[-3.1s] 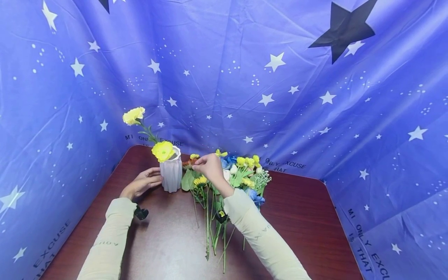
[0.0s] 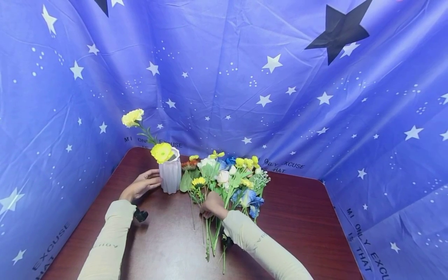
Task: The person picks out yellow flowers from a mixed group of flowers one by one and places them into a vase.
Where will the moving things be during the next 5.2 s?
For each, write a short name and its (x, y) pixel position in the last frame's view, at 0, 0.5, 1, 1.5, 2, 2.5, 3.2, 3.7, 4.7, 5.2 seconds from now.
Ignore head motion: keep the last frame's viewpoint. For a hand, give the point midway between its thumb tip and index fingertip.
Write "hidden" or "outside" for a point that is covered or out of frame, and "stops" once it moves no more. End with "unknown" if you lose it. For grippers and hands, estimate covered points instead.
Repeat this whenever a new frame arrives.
yellow sunflower stem: (199, 189) (200, 188) (199, 188) (199, 186) (200, 179) (209, 159) (215, 134) (216, 125) (207, 130) (192, 128)
right hand: (208, 213) (211, 212) (207, 212) (210, 210) (216, 203) (222, 182) (220, 159) (212, 147) (196, 144) (188, 146)

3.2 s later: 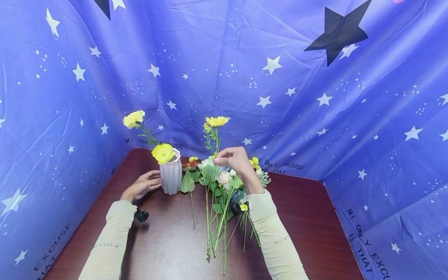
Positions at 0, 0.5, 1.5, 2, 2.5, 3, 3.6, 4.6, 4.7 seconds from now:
yellow sunflower stem: (216, 135) (217, 126) (207, 131) (193, 129) (179, 134) (183, 133) (189, 136) (177, 136) (177, 137)
right hand: (220, 160) (213, 148) (197, 145) (189, 147) (183, 151) (184, 151) (186, 149) (183, 154) (181, 153)

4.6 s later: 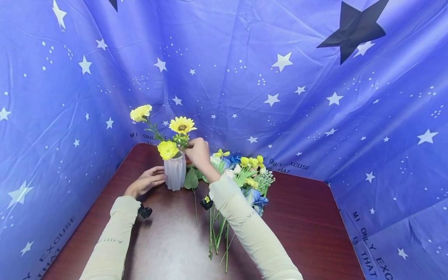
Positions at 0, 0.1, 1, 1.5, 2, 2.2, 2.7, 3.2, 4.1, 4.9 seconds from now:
long branched yellow poppy stem: (211, 210) (211, 210) (211, 210) (211, 210) (211, 210) (211, 210) (211, 210) (211, 210) (211, 210) (211, 182)
right hand: (188, 151) (186, 150) (184, 151) (186, 152) (191, 153) (195, 152) (213, 164) (222, 182) (215, 193) (215, 194)

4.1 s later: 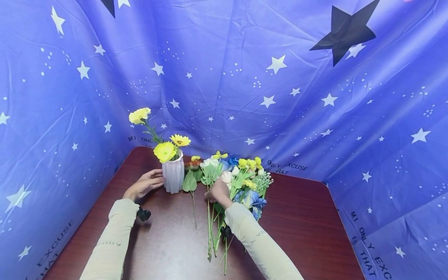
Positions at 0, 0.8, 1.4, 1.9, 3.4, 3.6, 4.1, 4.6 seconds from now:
long branched yellow poppy stem: (209, 184) (209, 184) (211, 181) (213, 177) (224, 151) (228, 143) (237, 122) (239, 112)
right hand: (213, 195) (213, 195) (218, 195) (220, 192) (229, 168) (230, 161) (231, 141) (225, 124)

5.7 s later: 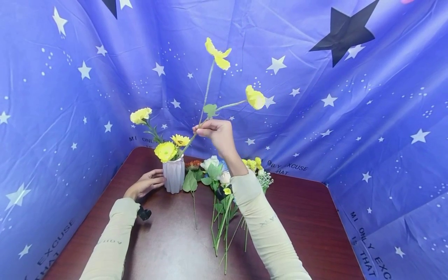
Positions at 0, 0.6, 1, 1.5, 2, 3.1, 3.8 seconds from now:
long branched yellow poppy stem: (208, 116) (198, 114) (194, 107) (187, 111) (186, 115) (182, 109) (184, 123)
right hand: (201, 128) (195, 128) (191, 123) (185, 127) (184, 133) (185, 125) (185, 136)

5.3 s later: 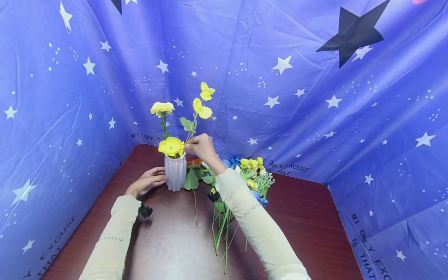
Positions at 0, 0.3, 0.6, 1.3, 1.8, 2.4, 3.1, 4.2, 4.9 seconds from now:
yellow poppy stem with clustered blooms: (246, 172) (246, 172) (246, 172) (246, 172) (246, 172) (246, 172) (246, 172) (252, 180) (256, 181)
right hand: (189, 146) (189, 148) (188, 149) (194, 149) (220, 146) (244, 160) (243, 188) (237, 199) (241, 198)

